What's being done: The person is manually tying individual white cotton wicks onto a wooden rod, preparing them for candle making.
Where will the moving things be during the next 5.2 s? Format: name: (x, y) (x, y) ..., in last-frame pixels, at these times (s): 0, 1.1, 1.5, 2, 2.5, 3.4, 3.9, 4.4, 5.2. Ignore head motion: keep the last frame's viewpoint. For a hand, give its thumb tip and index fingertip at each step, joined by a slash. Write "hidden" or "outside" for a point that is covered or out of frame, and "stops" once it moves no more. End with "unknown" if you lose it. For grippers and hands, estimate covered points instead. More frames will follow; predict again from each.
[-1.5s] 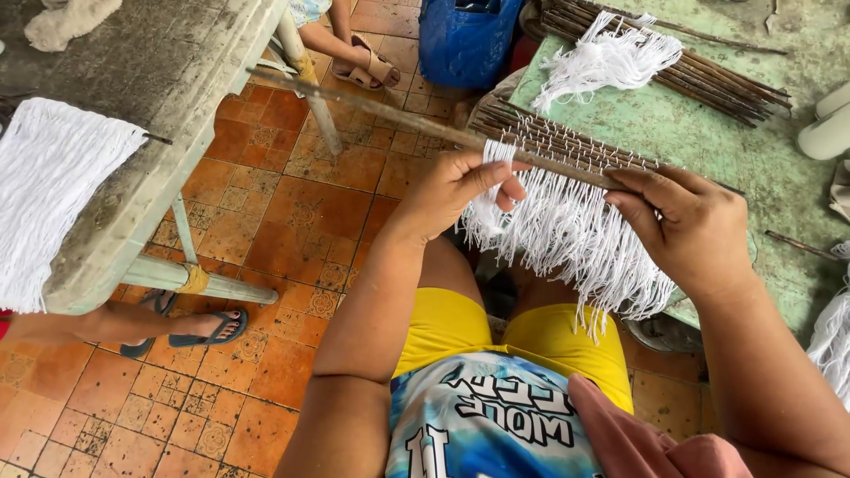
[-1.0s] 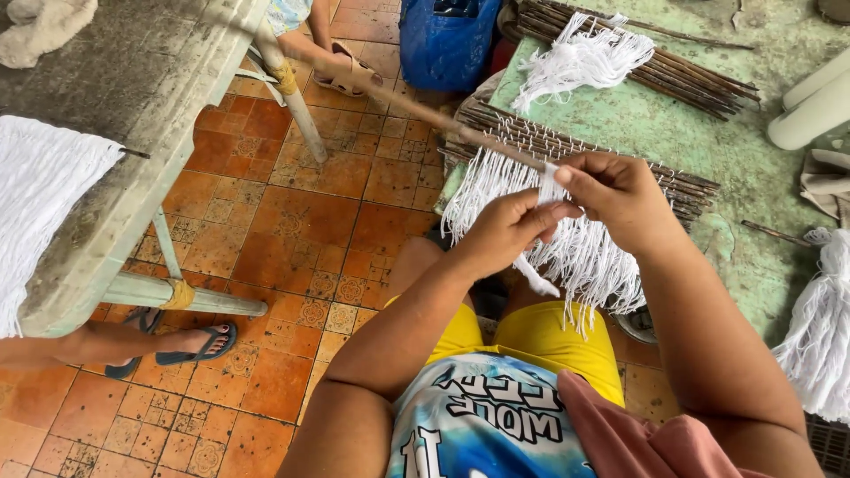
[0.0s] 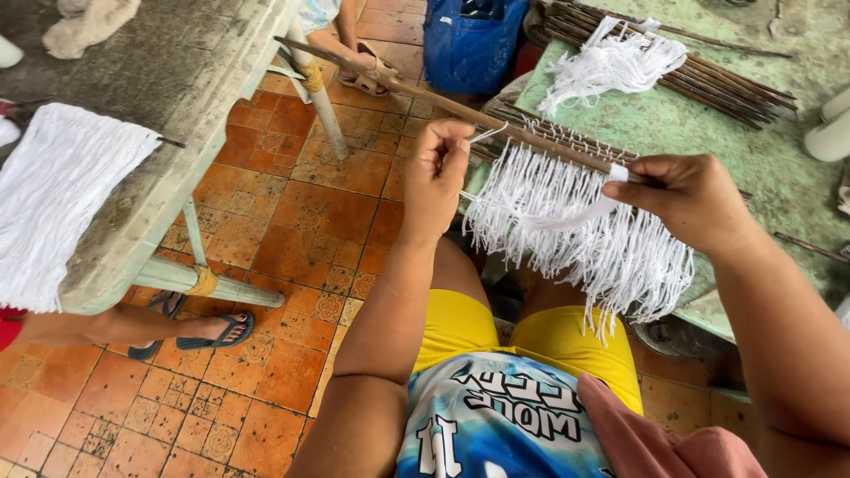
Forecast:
long wooden rod: (471, 116) (486, 98) (494, 93) (496, 76) (480, 96) (484, 104) (485, 109) (496, 113) (497, 109)
bunch of white cotton wicks: (598, 202) (602, 213) (608, 190) (609, 186) (604, 204) (596, 211) (599, 214) (611, 229) (621, 217)
left hand: (465, 144)/(470, 137) (362, 105)/(358, 88) (439, 223)/(435, 243) (596, 193)/(597, 174) (470, 115)/(472, 118) (450, 125)/(456, 128) (464, 120)/(444, 101) (426, 107)/(415, 88) (420, 110)/(416, 98)
right hand: (611, 196)/(621, 204) (623, 192)/(645, 202) (627, 170)/(648, 194) (616, 175)/(652, 190) (617, 187)/(648, 200) (611, 188)/(638, 202) (615, 194)/(636, 205) (625, 195)/(650, 204) (639, 192)/(648, 195)

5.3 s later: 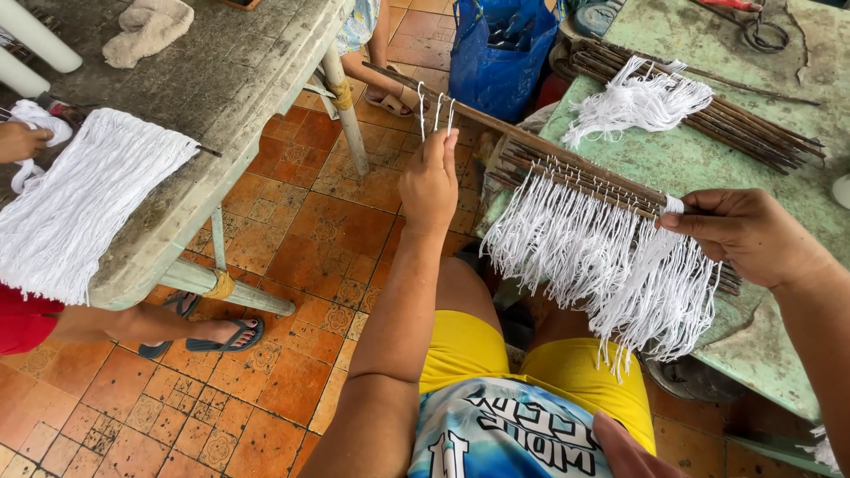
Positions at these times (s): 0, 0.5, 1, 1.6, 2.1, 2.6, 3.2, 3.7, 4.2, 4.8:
long wooden rod: (527, 138) (530, 133) (526, 135) (531, 109) (534, 113) (537, 107) (527, 119) (488, 123) (500, 126) (511, 118)
bunch of white cotton wicks: (651, 252) (648, 235) (654, 241) (627, 221) (625, 222) (621, 220) (621, 224) (601, 220) (615, 230) (638, 234)
left hand: (454, 141)/(451, 134) (437, 248)/(437, 256) (429, 147)/(443, 100) (620, 220)/(620, 208) (611, 220)/(612, 208) (597, 214)/(600, 206) (591, 206)/(594, 202) (556, 176)/(553, 173) (442, 125)/(444, 126) (489, 246)/(485, 253)
right hand: (671, 229)/(694, 236) (665, 212)/(664, 217) (664, 213)/(684, 226) (632, 199)/(664, 218) (636, 203)/(657, 217) (630, 204)/(653, 209) (624, 205)/(650, 218) (622, 213)/(636, 226) (657, 230)/(647, 229) (651, 216)/(666, 232)

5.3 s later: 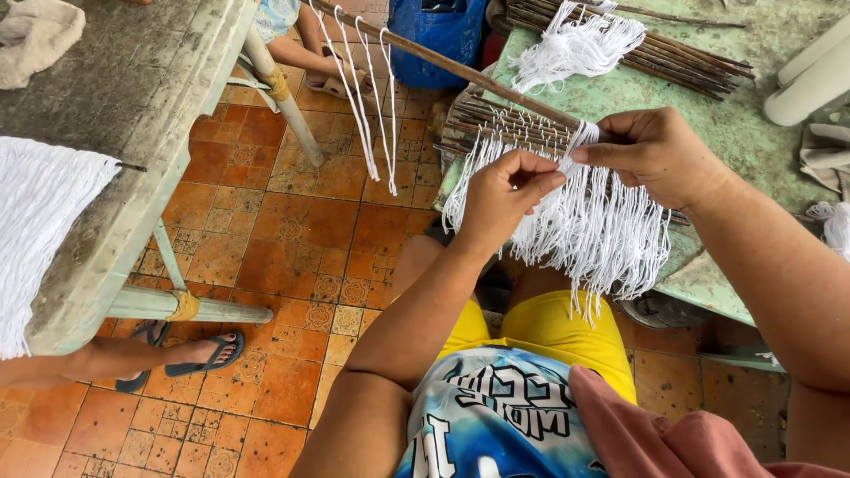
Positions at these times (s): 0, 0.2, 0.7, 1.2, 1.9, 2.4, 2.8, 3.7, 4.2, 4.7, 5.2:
long wooden rod: (454, 68) (452, 68) (457, 68) (443, 81) (459, 69) (433, 75) (430, 83) (483, 61) (454, 71) (456, 70) (442, 86)
bunch of white cotton wicks: (574, 173) (569, 175) (569, 176) (571, 180) (585, 175) (583, 176) (581, 183) (596, 174) (586, 174) (583, 176) (580, 183)
left hand: (560, 183)/(553, 174) (561, 182)/(551, 171) (564, 185)/(554, 179) (529, 159)/(531, 153) (446, 175)/(447, 176) (575, 185)/(576, 147) (548, 162)/(553, 142) (464, 206)/(464, 202) (589, 182)/(583, 159) (571, 174)/(577, 176) (448, 119)/(462, 117)
right hand: (578, 161)/(610, 168) (568, 157)/(596, 168) (566, 159)/(612, 162) (570, 166)/(596, 172) (592, 160)/(628, 168) (585, 162)/(600, 170) (585, 169)/(617, 177) (606, 151)/(638, 164) (591, 159)/(622, 172) (583, 158)/(606, 171) (586, 169)/(626, 176)

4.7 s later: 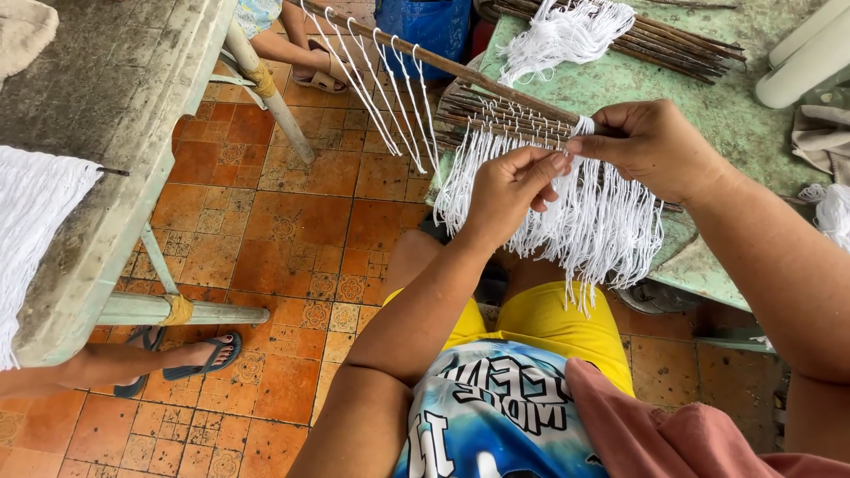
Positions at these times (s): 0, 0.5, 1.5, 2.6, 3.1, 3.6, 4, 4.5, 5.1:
long wooden rod: (441, 62) (427, 79) (423, 78) (438, 65) (426, 82) (458, 61) (434, 59) (428, 73) (433, 47)
bunch of white cotton wicks: (574, 167) (571, 175) (575, 173) (584, 168) (582, 175) (589, 152) (591, 155) (586, 166) (590, 157)
left hand: (561, 166)/(567, 167) (434, 113)/(448, 111) (565, 167)/(571, 158) (543, 194)/(546, 179) (475, 124)/(483, 114) (462, 229)/(471, 219) (575, 164)/(578, 127) (495, 121)/(501, 119) (509, 271)/(498, 280)
right hand: (573, 149)/(596, 161) (576, 160)/(617, 166) (579, 154)/(596, 166) (582, 148)/(623, 163) (581, 161)/(611, 172) (611, 137)/(617, 133) (600, 137)/(612, 146) (595, 146)/(616, 154) (601, 132)/(634, 136)

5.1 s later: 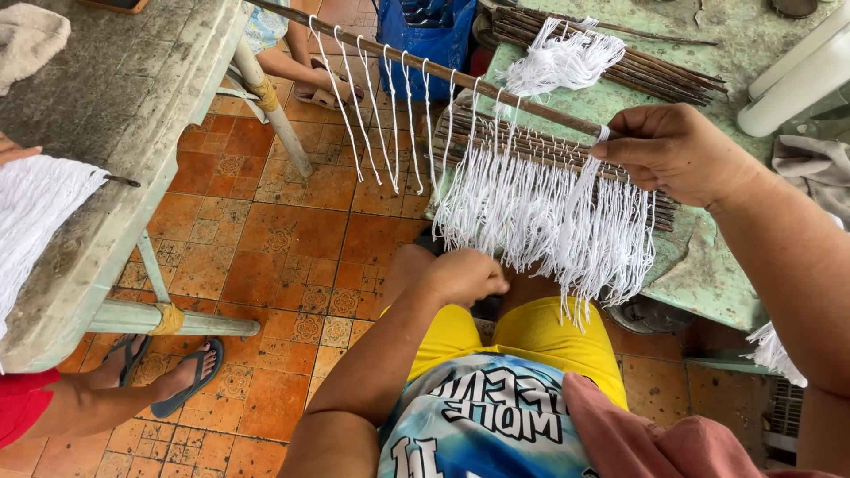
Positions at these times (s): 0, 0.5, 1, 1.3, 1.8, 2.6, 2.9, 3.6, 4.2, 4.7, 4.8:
long wooden rod: (441, 72) (437, 66) (430, 79) (432, 75) (327, 123) (341, 114) (355, 89) (384, 109) (407, 61) (397, 81) (403, 79)
bunch of white cotton wicks: (587, 178) (583, 175) (570, 179) (571, 173) (489, 181) (503, 186) (518, 177) (541, 185) (563, 173) (556, 179) (560, 182)
left hand: (507, 286)/(496, 295) (569, 262)/(570, 254) (540, 260)/(540, 254) (448, 246)/(457, 237) (484, 188)/(485, 172) (431, 207)/(435, 197) (437, 296)/(441, 303) (496, 174)/(500, 165) (459, 283)/(465, 267) (560, 193)/(552, 178) (552, 187)/(546, 178)
right hand: (597, 155)/(627, 160) (596, 156)/(623, 163) (582, 158)/(604, 170) (587, 144)/(603, 151) (491, 171)/(504, 181) (505, 171)/(525, 172) (527, 163)/(543, 157) (544, 175)/(558, 182) (579, 158)/(593, 159) (562, 170)/(573, 184) (567, 170)/(577, 179)

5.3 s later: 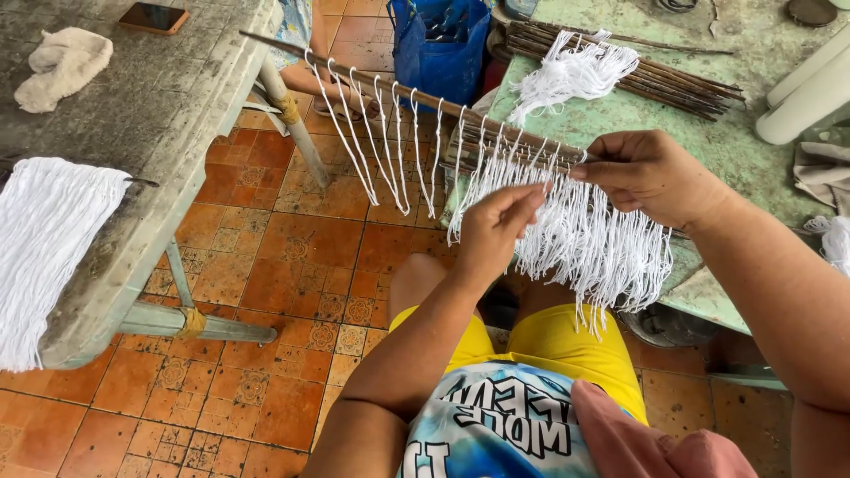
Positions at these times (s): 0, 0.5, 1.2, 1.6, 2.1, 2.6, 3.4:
long wooden rod: (425, 98) (437, 91) (442, 111) (448, 108) (456, 112) (455, 116) (487, 75)
bunch of white cotton wicks: (571, 197) (582, 192) (577, 188) (579, 189) (585, 191) (582, 196) (586, 182)
left hand: (536, 207)/(545, 190) (513, 249)/(506, 249) (581, 157)/(586, 143) (567, 149)/(578, 134) (586, 163)/(585, 148) (578, 179)/(589, 149) (574, 159)/(568, 168)
right hand: (578, 178)/(597, 187) (608, 153)/(600, 166) (592, 160)/(583, 169) (592, 156)/(586, 169) (601, 154)/(592, 168) (597, 156)/(590, 166) (599, 157)/(608, 161)

